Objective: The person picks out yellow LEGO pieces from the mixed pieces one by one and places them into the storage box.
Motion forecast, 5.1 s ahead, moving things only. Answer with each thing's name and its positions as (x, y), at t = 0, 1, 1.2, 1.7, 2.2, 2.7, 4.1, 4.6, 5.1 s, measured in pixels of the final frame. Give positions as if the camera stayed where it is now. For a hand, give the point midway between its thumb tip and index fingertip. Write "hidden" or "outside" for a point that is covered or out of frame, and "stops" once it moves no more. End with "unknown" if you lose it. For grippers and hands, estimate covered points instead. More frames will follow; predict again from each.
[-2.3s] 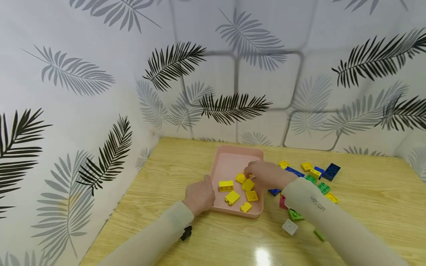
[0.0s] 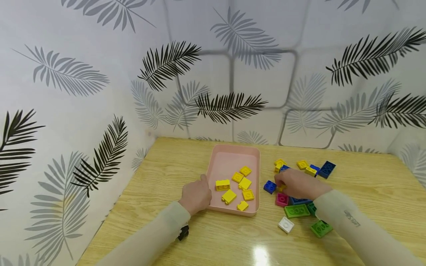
small yellow LEGO brick: (282, 188) (239, 168) (231, 169) (225, 172) stops
right hand: (275, 186) (236, 166) (229, 167) (222, 171) (227, 171) (246, 173) (280, 185) (278, 184) (262, 177)

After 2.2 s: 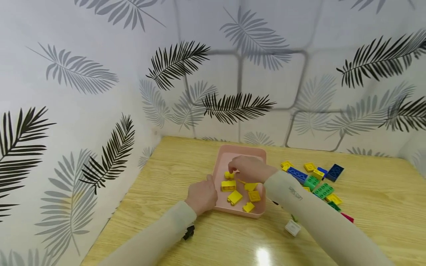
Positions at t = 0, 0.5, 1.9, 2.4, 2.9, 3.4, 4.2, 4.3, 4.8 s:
small yellow LEGO brick: (307, 189) hidden hidden hidden hidden hidden (225, 203) stops
right hand: (233, 172) (253, 174) (286, 187) (285, 186) (268, 179) (240, 186) (218, 201) (219, 200) (230, 203)

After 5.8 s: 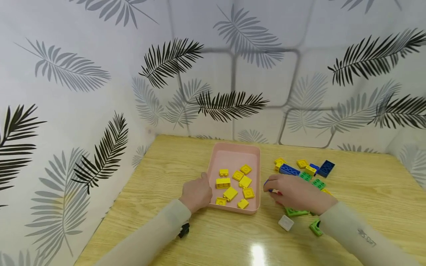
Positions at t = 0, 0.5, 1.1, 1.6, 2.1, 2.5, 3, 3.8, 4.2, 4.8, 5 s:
yellow square LEGO brick: (326, 191) (326, 191) (326, 191) (328, 196) (330, 195) (331, 195) (305, 177) (253, 159) (241, 158) (230, 166) (230, 166)
right hand: (264, 190) (291, 189) (315, 193) (318, 194) (316, 195) (317, 192) (294, 177) (247, 161) (237, 159) (231, 161) (232, 162)

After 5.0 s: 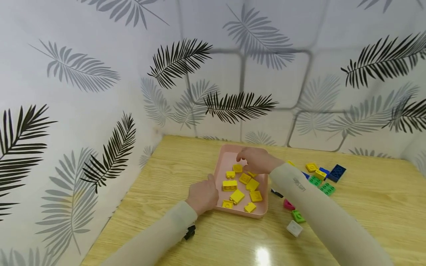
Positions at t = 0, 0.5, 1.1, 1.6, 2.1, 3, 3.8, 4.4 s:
yellow square LEGO brick: (320, 174) (320, 174) (320, 174) (320, 174) (320, 176) (304, 174) (260, 172) (260, 178)
right hand: (239, 164) (255, 167) (287, 170) (304, 175) (310, 176) (296, 171) (256, 167) (256, 172)

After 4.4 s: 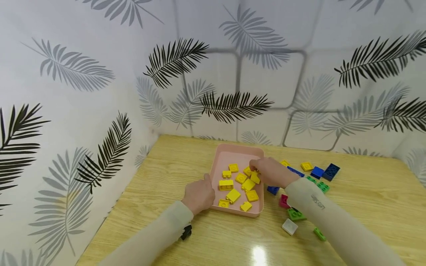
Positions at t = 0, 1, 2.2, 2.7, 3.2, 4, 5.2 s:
yellow square LEGO brick: (307, 166) (307, 166) (304, 164) (303, 166) (298, 163) (249, 168) (228, 182)
right hand: (252, 171) (266, 166) (293, 163) (293, 166) (289, 163) (245, 167) (225, 183)

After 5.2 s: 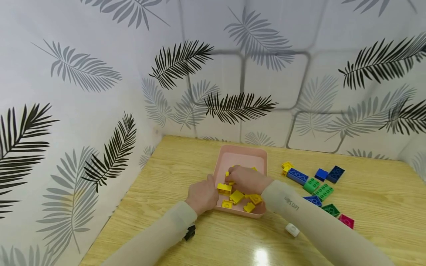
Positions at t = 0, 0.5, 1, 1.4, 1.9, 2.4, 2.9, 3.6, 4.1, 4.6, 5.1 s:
small yellow LEGO brick: (285, 171) (285, 171) (285, 171) (285, 170) (285, 170) (282, 170) (267, 168) (248, 170) (245, 170) stops
right hand: (228, 184) (229, 183) (250, 168) (269, 162) (278, 169) (276, 168) (261, 167) (245, 167) (241, 168) (242, 165) (260, 159)

